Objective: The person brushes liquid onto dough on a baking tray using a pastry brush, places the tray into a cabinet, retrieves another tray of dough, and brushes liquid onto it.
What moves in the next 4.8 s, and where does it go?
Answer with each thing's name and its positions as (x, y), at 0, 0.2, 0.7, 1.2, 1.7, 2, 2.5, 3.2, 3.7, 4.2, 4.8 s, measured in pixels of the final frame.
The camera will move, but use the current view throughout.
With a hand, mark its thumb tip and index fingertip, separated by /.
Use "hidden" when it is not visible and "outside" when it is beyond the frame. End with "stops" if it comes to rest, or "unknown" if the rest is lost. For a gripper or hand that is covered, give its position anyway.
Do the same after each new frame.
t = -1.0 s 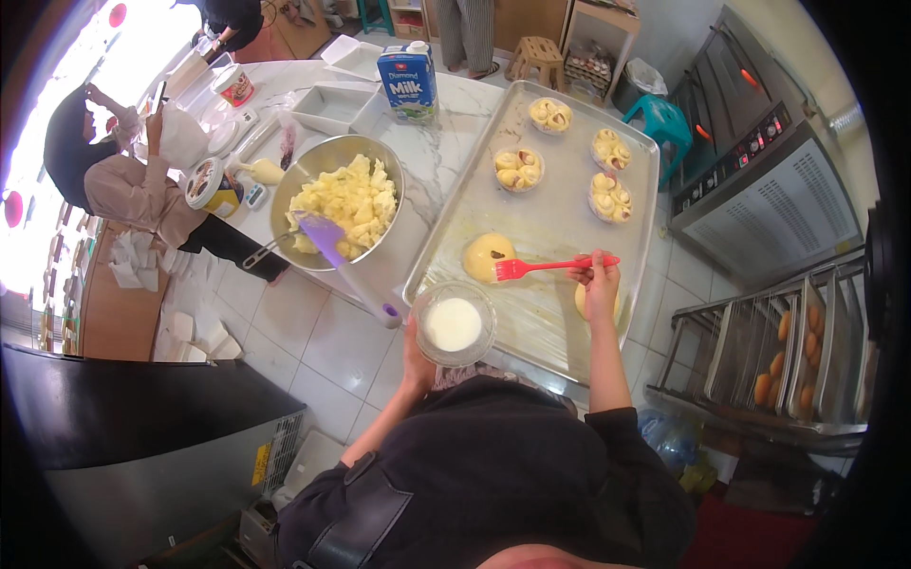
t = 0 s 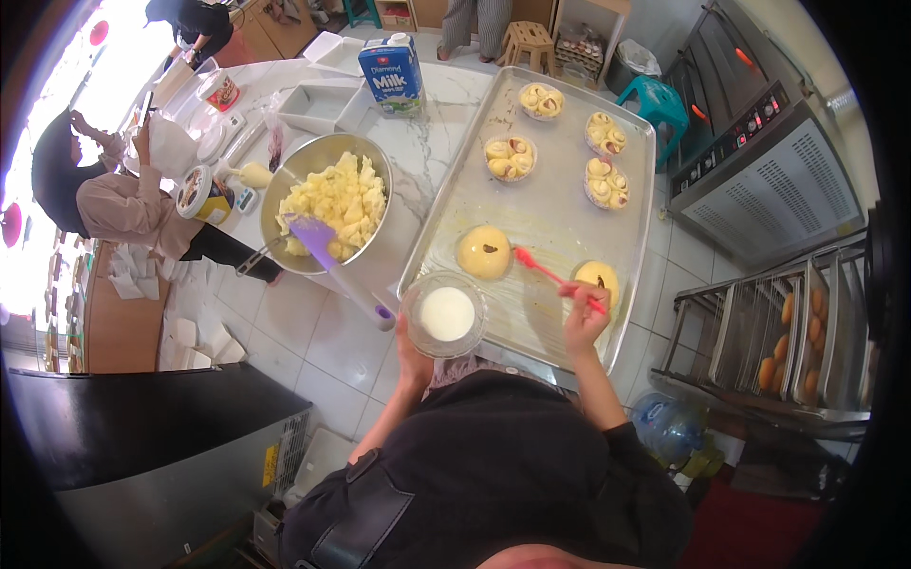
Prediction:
red silicone pastry brush: (559, 280) (523, 317) (582, 307) (576, 324) (630, 334) (629, 337) (624, 343) (601, 328) (638, 319) (641, 332) (596, 334)
small clear bowl of milk: (443, 315) (442, 314) (462, 313) (508, 309) (504, 300) (509, 304) (510, 308) (511, 313) (507, 305) (502, 306) (517, 310)
right hand: (584, 292)/(584, 292) (537, 322)/(540, 321) (632, 313)/(625, 312) (610, 323)/(604, 321) (665, 352)/(657, 346) (661, 363)/(653, 354) (632, 372)/(628, 372) (644, 344)/(634, 339) (666, 319)/(656, 319) (656, 334)/(651, 336) (633, 344)/(623, 339)

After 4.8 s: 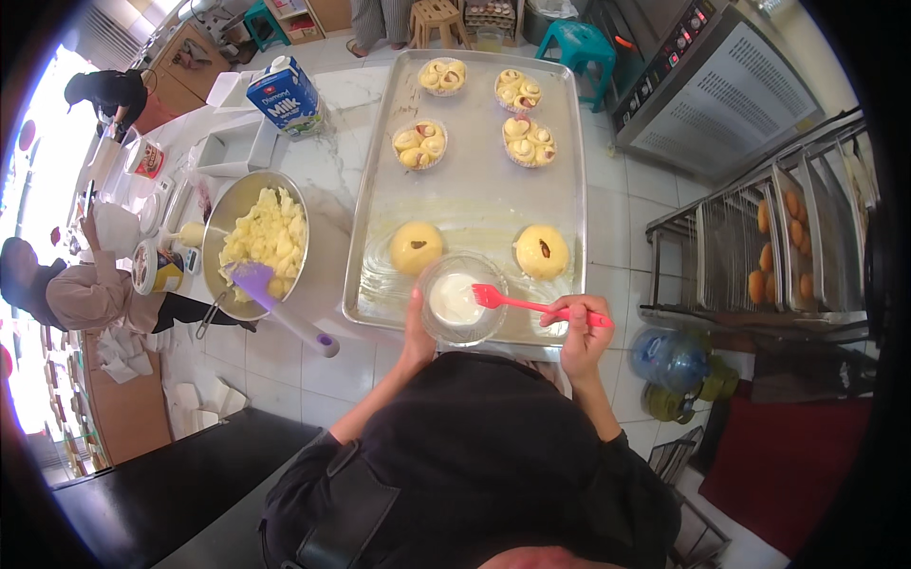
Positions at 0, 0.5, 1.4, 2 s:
red silicone pastry brush: (541, 307) (591, 230) (627, 254) (624, 293)
small clear bowl of milk: (463, 299) (452, 296) (441, 292) (448, 296)
right hand: (583, 309)/(573, 305) (640, 218)/(632, 218) (668, 244)/(659, 245) (660, 300)/(652, 297)

